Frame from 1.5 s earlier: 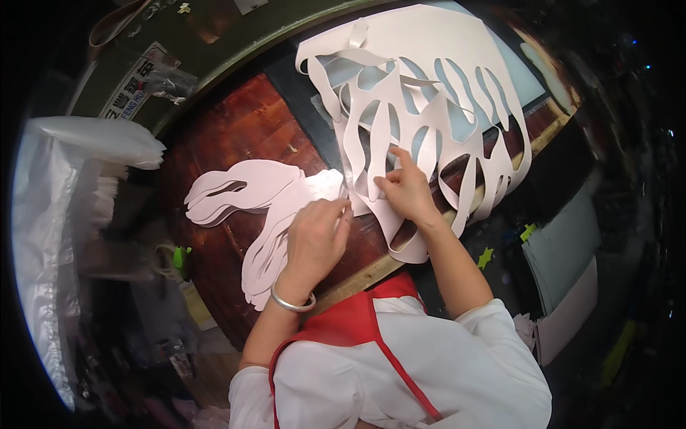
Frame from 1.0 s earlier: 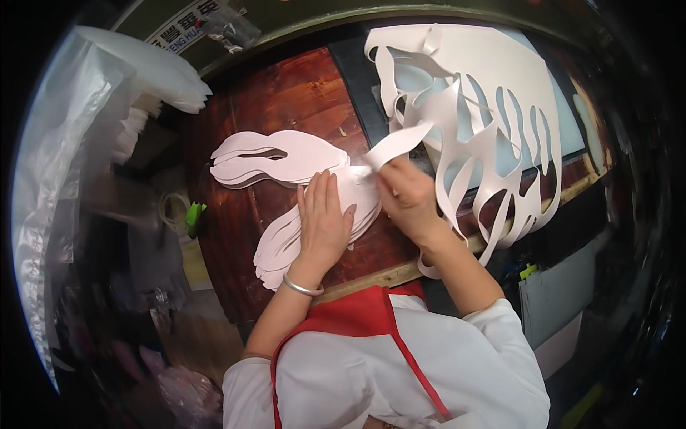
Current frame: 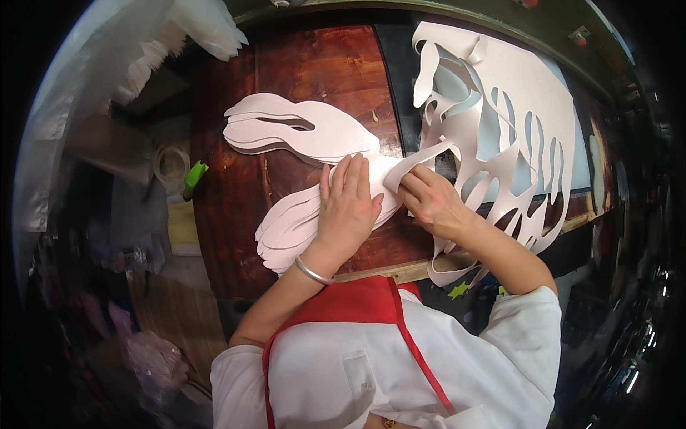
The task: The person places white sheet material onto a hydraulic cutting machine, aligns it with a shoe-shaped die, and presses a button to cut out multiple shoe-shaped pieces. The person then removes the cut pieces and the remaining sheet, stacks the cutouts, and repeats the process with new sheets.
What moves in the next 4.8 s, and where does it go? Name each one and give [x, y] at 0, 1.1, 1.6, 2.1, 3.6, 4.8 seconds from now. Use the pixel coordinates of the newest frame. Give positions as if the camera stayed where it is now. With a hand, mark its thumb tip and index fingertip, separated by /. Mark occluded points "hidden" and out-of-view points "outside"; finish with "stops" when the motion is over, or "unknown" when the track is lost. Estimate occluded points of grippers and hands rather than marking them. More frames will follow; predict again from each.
right hand: [410, 205]/[403, 191] [400, 202]/[393, 187] [433, 182]/[442, 162] [423, 177]/[438, 178] [400, 162]/[410, 167] [396, 176]/[407, 179]

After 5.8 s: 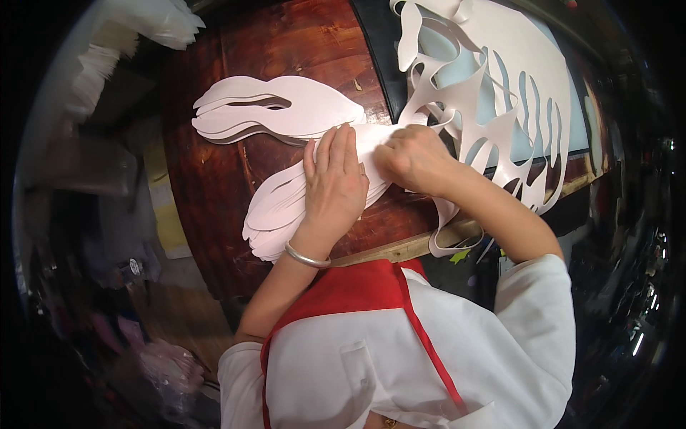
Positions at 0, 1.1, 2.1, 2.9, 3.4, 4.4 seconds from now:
stack of pale pink shoe-shaped cutouts: [313, 189] [313, 189] [313, 189] [323, 183] stops
left hand: [359, 171]/[349, 133] [376, 104]/[372, 96] [375, 110]/[371, 93] [360, 149]/[354, 130] [306, 170]/[298, 150] [322, 164]/[316, 164]
right hand: [388, 163]/[397, 160] [377, 198]/[376, 175] [374, 196]/[373, 175] [384, 232]/[395, 202] [372, 208]/[379, 181] [377, 207]/[388, 179]

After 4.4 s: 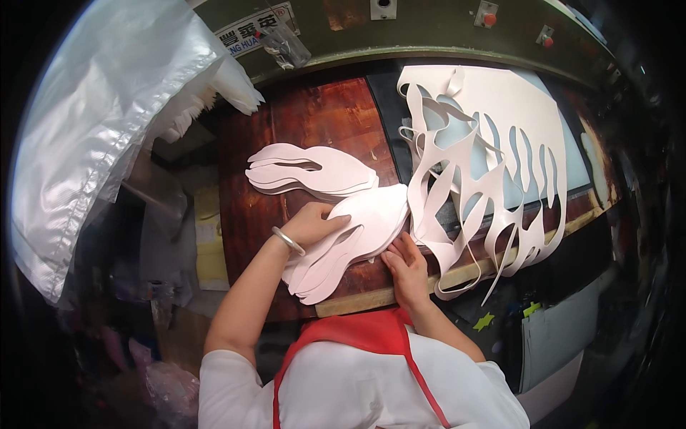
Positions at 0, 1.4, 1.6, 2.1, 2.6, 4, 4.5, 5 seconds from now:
stack of pale pink shoe-shaped cutouts: [348, 236] [326, 214] [331, 261] [289, 269] [182, 357] [232, 363] hidden hidden
left hand: [344, 216]/[341, 219] [357, 246]/[293, 207] [342, 259]/[297, 230] [328, 283]/[256, 252] [214, 376]/[194, 348] [219, 366]/[209, 368] [250, 279]/[241, 264] [322, 256]/[325, 238]
right hand: [387, 253]/[400, 234] [372, 194]/[364, 164] [352, 215]/[346, 182] [326, 255]/[297, 199] [231, 353]/[211, 286] [357, 338]/[370, 329] [363, 319]/[367, 327] [412, 322]/[412, 326]

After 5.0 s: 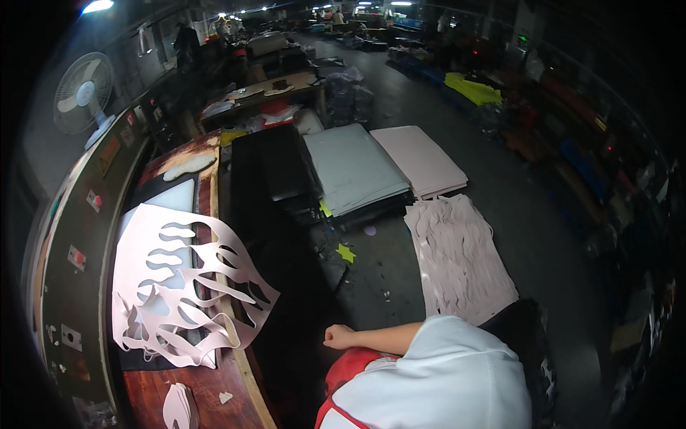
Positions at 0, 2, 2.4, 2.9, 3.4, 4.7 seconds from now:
left hand: outside/[218, 427] [200, 328]/[198, 322] [202, 324]/[198, 320] [207, 328]/[203, 324] [208, 326]/[207, 323] [206, 333]/[207, 328]
right hand: [322, 344]/[328, 343] [206, 304]/[203, 295] [203, 305]/[198, 295] [198, 300]/[199, 294] [196, 307]/[198, 302] [207, 313]/[205, 309]

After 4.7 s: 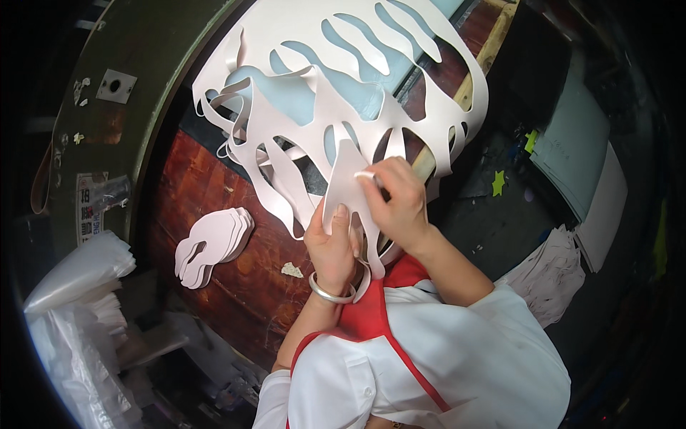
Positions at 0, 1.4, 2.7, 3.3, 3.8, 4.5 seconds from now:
single pale pink shoe-shaped cutout: [349, 195] [346, 203] [347, 199] [346, 198] [344, 202] [346, 214]
left hand: [343, 206]/[347, 192] [340, 208]/[336, 191] [340, 207]/[336, 190] [339, 207]/[338, 192] [337, 208]/[340, 200] [329, 225]/[336, 215]
right hand: [367, 179]/[370, 175] [356, 182]/[357, 176] [353, 185]/[353, 179] [356, 190]/[355, 185] [360, 167]/[361, 160] [379, 145]/[382, 143]

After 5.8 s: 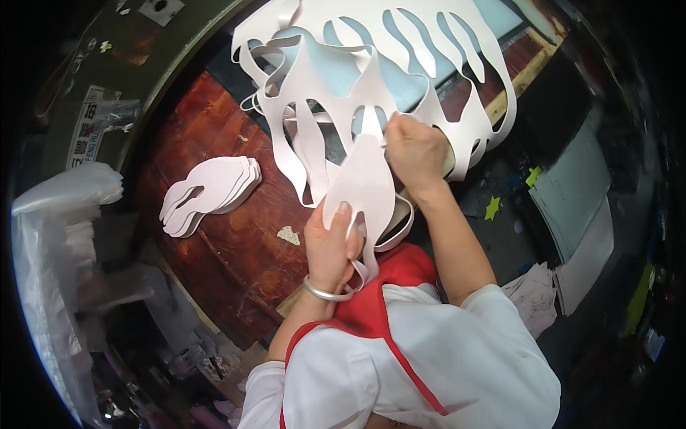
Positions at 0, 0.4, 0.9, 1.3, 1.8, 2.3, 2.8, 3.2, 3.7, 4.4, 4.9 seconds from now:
pale pink sheet with cut-out holes: [377, 73] [361, 74] [322, 70] [322, 70] [322, 70] [322, 70] [322, 70] [322, 70] [322, 70] hidden hidden
stack of pale pink shoe-shaped cutouts: [209, 192] [209, 192] [209, 192] [209, 192] [215, 236] [163, 259] [186, 337] [199, 414] [258, 393] [253, 398] [264, 407]
single pale pink shoe-shaped cutout: [360, 193] [321, 211] [185, 236] [214, 186] hidden hidden hidden hidden hidden hidden hidden
left hand: [345, 202]/[354, 194] [297, 226]/[301, 207] [172, 238]/[169, 223] [221, 163]/[228, 153] [222, 221]/[213, 199] [198, 281]/[161, 266] [209, 344]/[178, 314] [222, 407]/[211, 398] [249, 389]/[260, 381] [265, 383]/[261, 394] [320, 389]/[316, 394]
right hand: [391, 117]/[397, 135] [476, 104]/[471, 101] [317, 275]/[311, 262] [274, 246]/[276, 225] [251, 225]/[256, 210] [221, 252]/[201, 224] [195, 349]/[167, 288] [201, 390]/[169, 346] [236, 358]/[212, 336] [248, 343]/[230, 328] [274, 387]/[267, 389]

